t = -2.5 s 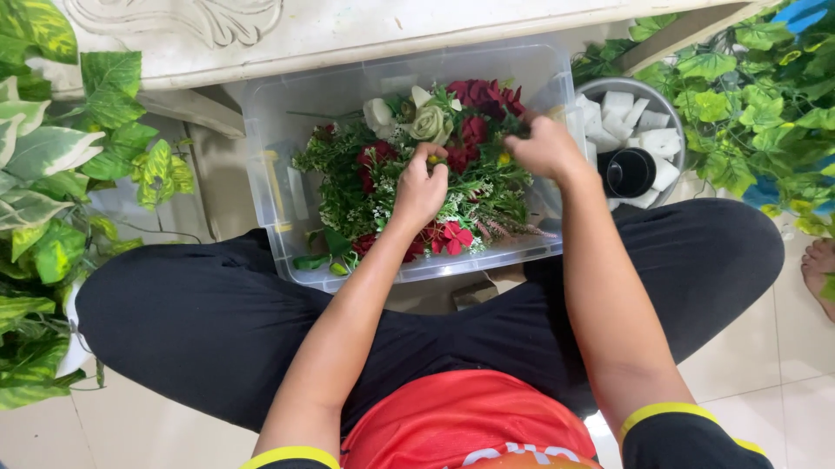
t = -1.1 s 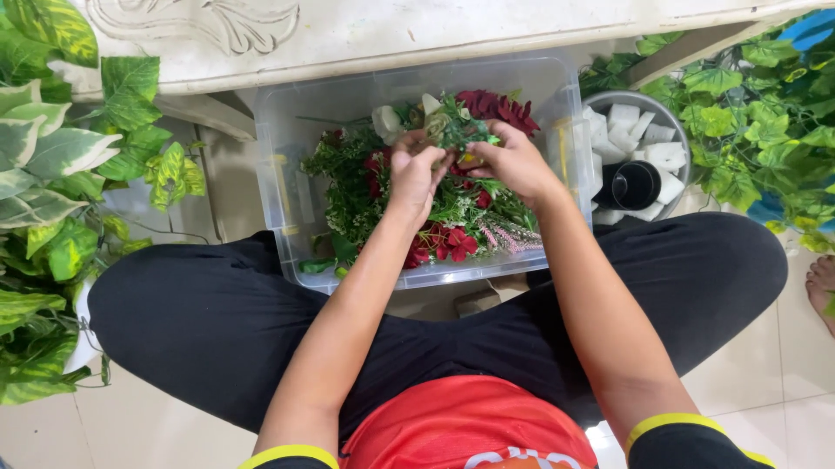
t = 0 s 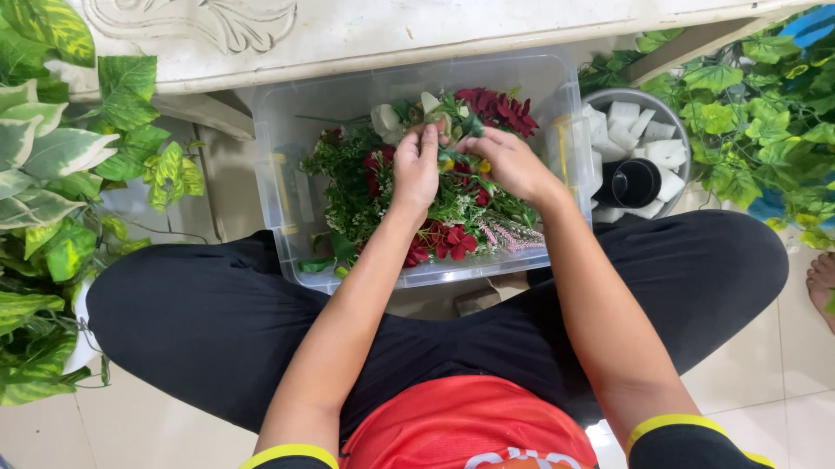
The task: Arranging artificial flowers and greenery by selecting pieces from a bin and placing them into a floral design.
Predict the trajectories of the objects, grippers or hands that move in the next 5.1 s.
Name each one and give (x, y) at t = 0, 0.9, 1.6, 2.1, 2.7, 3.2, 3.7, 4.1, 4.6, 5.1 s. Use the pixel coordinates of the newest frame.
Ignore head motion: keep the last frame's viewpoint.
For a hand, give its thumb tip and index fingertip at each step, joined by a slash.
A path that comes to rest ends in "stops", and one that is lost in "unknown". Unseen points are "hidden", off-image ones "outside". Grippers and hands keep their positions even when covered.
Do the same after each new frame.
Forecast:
green sprig bunch with yellow buds: (450, 141) (452, 139) (451, 160) (453, 161) (452, 163) (457, 171) (457, 186) (454, 166) (428, 136) (463, 153)
green fern stem: hidden hidden hidden hidden hidden hidden hidden hidden (449, 112) (489, 129)
dark red flower bunch: (496, 111) (496, 111) (496, 111) (496, 111) (496, 111) (496, 111) (496, 111) (501, 94) (489, 91) (489, 91)
left hand: (429, 126)/(444, 125) (440, 127)/(448, 127) (451, 136)/(457, 137) (452, 134)/(457, 135) (462, 148)/(467, 150) (463, 159)/(469, 157) (464, 174)/(467, 173) (451, 141)/(462, 145) (424, 111)/(435, 117) (469, 137)/(473, 135)
right hand: (469, 143)/(460, 149) (456, 142)/(458, 148) (462, 167)/(468, 182) (463, 166)/(457, 176) (460, 180)/(463, 193) (468, 185)/(467, 176) (500, 155)/(536, 140) (479, 154)/(478, 130) (457, 133)/(463, 106) (492, 112)/(498, 87)

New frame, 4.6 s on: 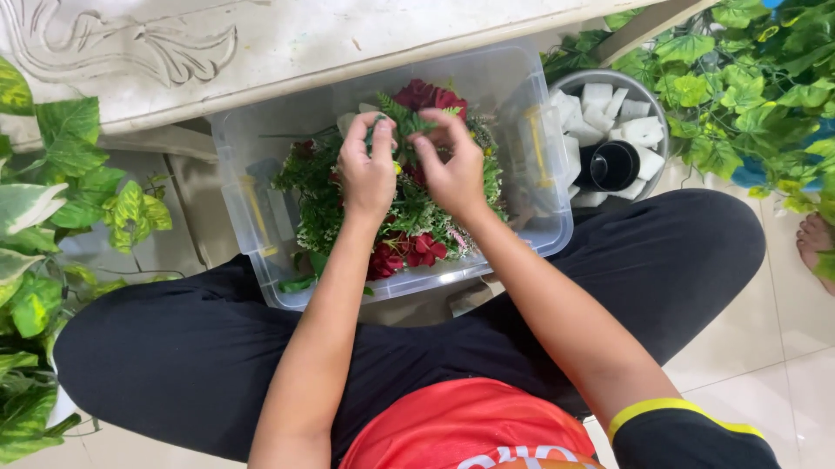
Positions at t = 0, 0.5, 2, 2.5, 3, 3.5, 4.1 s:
green sprig bunch with yellow buds: (389, 146) (425, 161) (409, 170) (415, 169) (401, 166) (398, 167) (405, 155)
green fern stem: (407, 120) (448, 134) (483, 125) (472, 121) (456, 126) (462, 121) hidden
left hand: (381, 122)/(394, 126) (428, 144)/(432, 141) (396, 121)/(409, 125) (417, 146)/(428, 149) (401, 142)/(413, 144) (397, 142)/(410, 146) (406, 131)/(417, 135)
right hand: (418, 140)/(421, 113) (448, 116)/(452, 91) (502, 89)/(490, 88) (472, 111)/(463, 100) (459, 119)/(453, 109) (469, 112)/(463, 102) (418, 176)/(428, 162)

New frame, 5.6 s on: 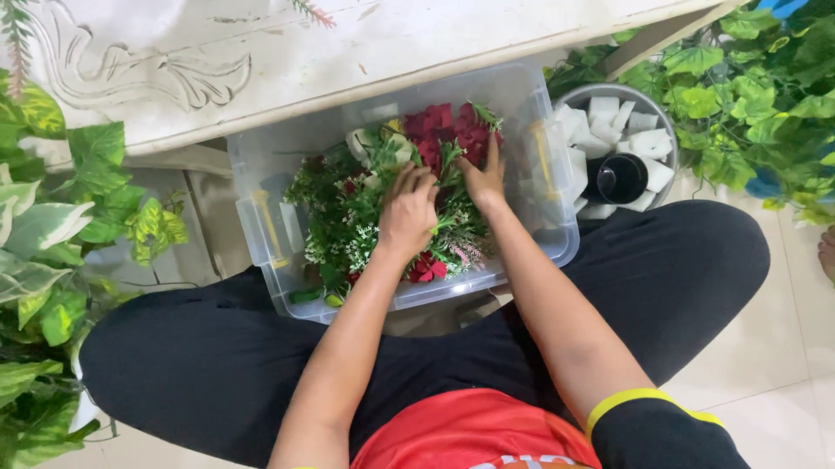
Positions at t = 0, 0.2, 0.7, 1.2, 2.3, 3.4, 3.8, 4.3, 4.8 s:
green sprig bunch with yellow buds: (429, 215) hidden hidden hidden hidden hidden (415, 170) (407, 196) (389, 207)
small yellow rosebud sprig: hidden hidden hidden (476, 162) (470, 162) (478, 125) (453, 130) (446, 156) (444, 174)
dark red flower bunch: (447, 133) (430, 131) (361, 167) stops
left hand: (437, 187)/(433, 181) (439, 183)/(436, 177) (439, 181)/(437, 177) (435, 189)/(430, 185) (442, 201)/(436, 193) (435, 195)/(434, 189) (414, 166)/(421, 161) (418, 179)/(424, 171) (388, 192)/(410, 184)
right hand: (455, 158)/(490, 135) (437, 165)/(456, 129) (426, 189)/(421, 162) (464, 180)/(476, 181) (460, 178)/(478, 152) (473, 132)/(466, 148) (444, 142)/(442, 139) (452, 172)/(431, 142) (461, 188)/(426, 145)

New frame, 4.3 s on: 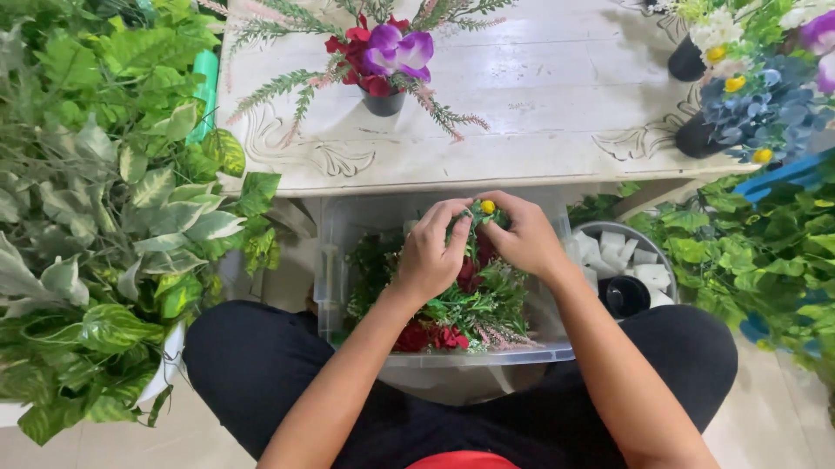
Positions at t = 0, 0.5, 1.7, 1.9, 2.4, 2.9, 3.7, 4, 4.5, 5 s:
green sprig bunch with yellow buds: (457, 228) (445, 229) (431, 221) (430, 218) (435, 220) (431, 223) (444, 228) (445, 231) (442, 227) (436, 225)
small yellow rosebud sprig: (485, 212) (484, 220) (480, 228) (482, 226) (490, 223) (484, 219) (502, 209) (510, 211) (498, 216) (483, 219)
left hand: (467, 216)/(471, 215) (448, 217)/(461, 218) (427, 204)/(442, 202) (430, 202)/(443, 202) (434, 207)/(448, 205) (420, 200)/(433, 208) (442, 213)/(451, 220) (441, 211)/(449, 216) (447, 213)/(455, 215) (449, 212)/(458, 209)
right hand: (488, 225)/(476, 203) (494, 232)/(474, 200) (465, 242)/(473, 261) (467, 242)/(481, 260) (475, 236)/(493, 256) (473, 221)/(474, 243) (516, 185)/(495, 192) (527, 191)/(515, 193) (490, 209)/(487, 212) (459, 223)/(461, 218)

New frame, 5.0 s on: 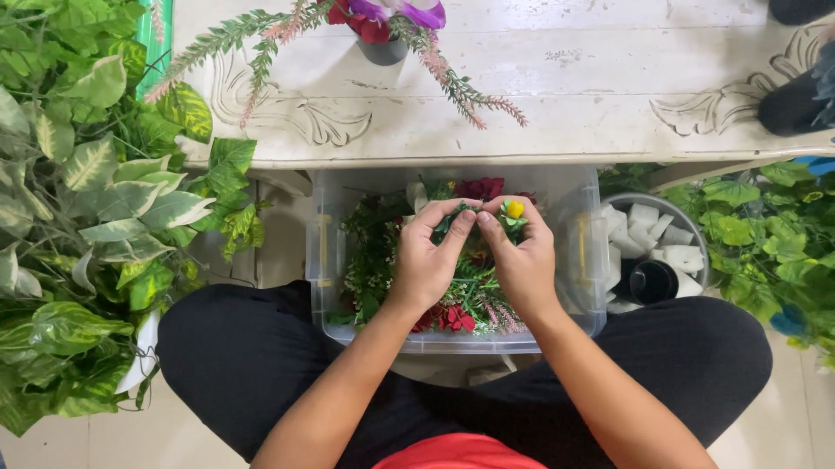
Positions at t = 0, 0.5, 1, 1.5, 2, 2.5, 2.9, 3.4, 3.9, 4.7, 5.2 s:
small yellow rosebud sprig: (510, 218) (505, 214) (512, 205) (509, 229) (521, 226) (521, 229) (531, 217) (516, 213) (499, 232) hidden hidden
left hand: (472, 212)/(482, 206) (453, 202)/(464, 207) (443, 195)/(459, 203) (429, 189)/(444, 195) (460, 204)/(468, 204) (472, 210)/(477, 202) (453, 202)/(464, 207) (457, 203)/(464, 205) (457, 203)/(464, 203) (470, 209)/(474, 207) (467, 212)/(473, 209)
right hand: (480, 220)/(483, 213) (513, 192)/(478, 200) (513, 197)/(497, 190) (473, 228)/(465, 210) (477, 222)/(482, 201) (474, 217)/(480, 206) (501, 192)/(477, 193) (495, 200)/(499, 200) (462, 223)/(471, 211) (478, 214)/(477, 198) (472, 218)/(476, 207)

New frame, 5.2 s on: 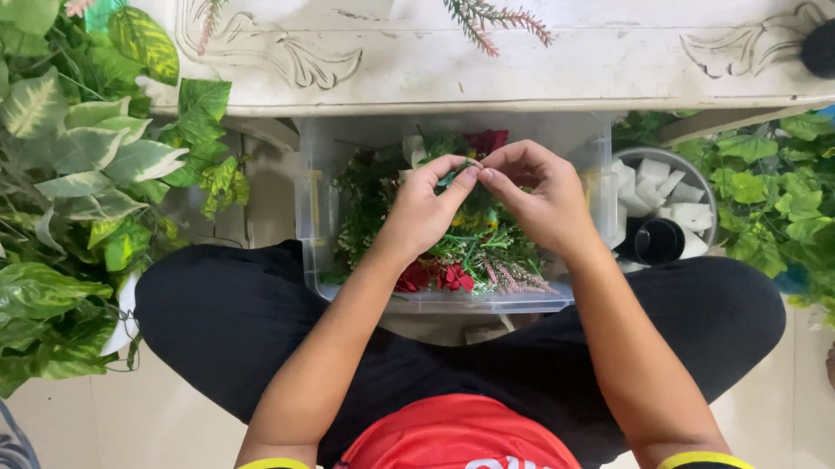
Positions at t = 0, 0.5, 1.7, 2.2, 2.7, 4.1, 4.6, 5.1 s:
green sprig bunch with yellow buds: (467, 195) (464, 202) (418, 179) (415, 184) (415, 181) (428, 211) (424, 200) (410, 193)
bright red hydrangea bunch: (434, 278) (434, 278) (434, 278) (433, 265) (451, 245) (479, 291) (423, 305) (423, 305)
green small-leaf foliage stem: hidden hidden hidden hidden (460, 184) (476, 202) (453, 227) (429, 234)
left hand: (476, 170)/(482, 168) (468, 171)/(476, 172) (415, 162)/(413, 156) (412, 162)/(412, 162) (414, 163)/(413, 161) (440, 208)/(440, 218) (431, 196)/(436, 200) (411, 182)/(413, 182)
right hand: (481, 177)/(485, 165) (481, 174)/(486, 166) (423, 245)/(403, 235) (448, 246)/(440, 241) (495, 212)/(477, 202) (511, 153)/(507, 143) (505, 161)/(504, 145) (469, 183)/(462, 183)

